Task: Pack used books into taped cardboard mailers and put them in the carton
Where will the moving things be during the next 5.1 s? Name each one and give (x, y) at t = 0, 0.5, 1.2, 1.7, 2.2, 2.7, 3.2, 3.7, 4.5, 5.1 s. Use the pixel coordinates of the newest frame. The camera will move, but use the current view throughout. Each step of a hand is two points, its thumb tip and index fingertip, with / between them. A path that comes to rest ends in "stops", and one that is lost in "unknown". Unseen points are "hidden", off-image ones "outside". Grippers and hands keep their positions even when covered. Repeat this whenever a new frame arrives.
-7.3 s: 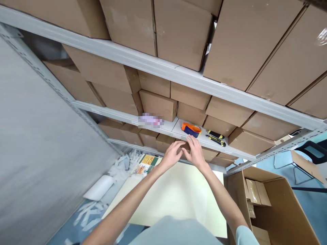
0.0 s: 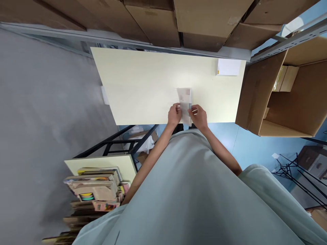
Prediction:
green and yellow paperback book: (185, 106) (191, 103) stops
yellow and black utility knife: hidden outside outside outside (208, 83) (198, 96) (187, 97) (183, 95) (183, 109) (183, 124)
left hand: (179, 110)/(179, 104) (184, 112)/(185, 105) (199, 12)/outside (264, 190)/(257, 181) (280, 226)/(267, 223) (246, 225)/(238, 232) (174, 88)/(173, 88) (176, 88)/(174, 86) (177, 85)/(173, 85) (177, 86)/(173, 85)
right hand: (190, 109)/(191, 110) (198, 103)/(200, 106) outside outside (213, 89)/(212, 82) (197, 103)/(199, 95) (187, 102)/(188, 96) (184, 100)/(183, 95) (185, 115)/(185, 109) (185, 130)/(184, 124)

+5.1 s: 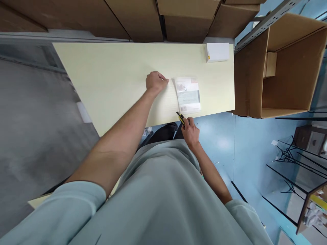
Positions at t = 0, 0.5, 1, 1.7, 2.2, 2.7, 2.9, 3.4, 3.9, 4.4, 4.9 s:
green and yellow paperback book: (188, 95) (188, 95) (188, 95) (188, 95) (187, 95) (197, 91) (207, 87) (212, 72) (200, 55) (202, 74) (203, 79)
yellow and black utility knife: (181, 119) (191, 123) outside outside outside stops
left hand: (167, 81)/(162, 80) (170, 88)/(171, 86) outside (177, 10)/(183, 12) (180, 104)/(178, 102) (180, 102)/(177, 97) (185, 89)/(183, 94) (199, 62)/(190, 72) (209, 53)/(203, 64) (199, 56)/(189, 60) (205, 65)/(193, 80)
right hand: (186, 125)/(183, 119) (192, 127)/(191, 120) (239, 12)/outside outside (193, 94)/(196, 94) (198, 88)/(199, 90) (211, 85)/(208, 87) (225, 69)/(215, 68) (209, 56)/(191, 57) (236, 60)/(220, 86) (239, 56)/(227, 85)

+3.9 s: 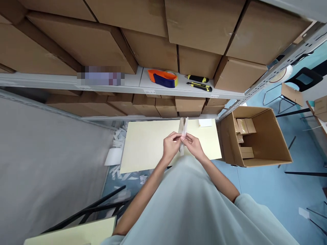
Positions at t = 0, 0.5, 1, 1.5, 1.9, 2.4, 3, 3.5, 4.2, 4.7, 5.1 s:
green and yellow paperback book: (183, 135) (185, 140) (185, 142) (187, 138) (188, 143) (141, 141) (138, 137) stops
left hand: (184, 135)/(184, 137) (181, 137)/(180, 136) (182, 140)/(181, 143) (183, 141)/(182, 140) (181, 150)/(187, 144) (126, 143)/(129, 140) (124, 141)/(125, 137) (94, 156)/(95, 148) outside unknown
right hand: (182, 138)/(181, 135) (193, 138)/(193, 145) (195, 136)/(197, 144) (191, 136)/(192, 141) (182, 134)/(180, 134) (145, 134)/(149, 139) unknown

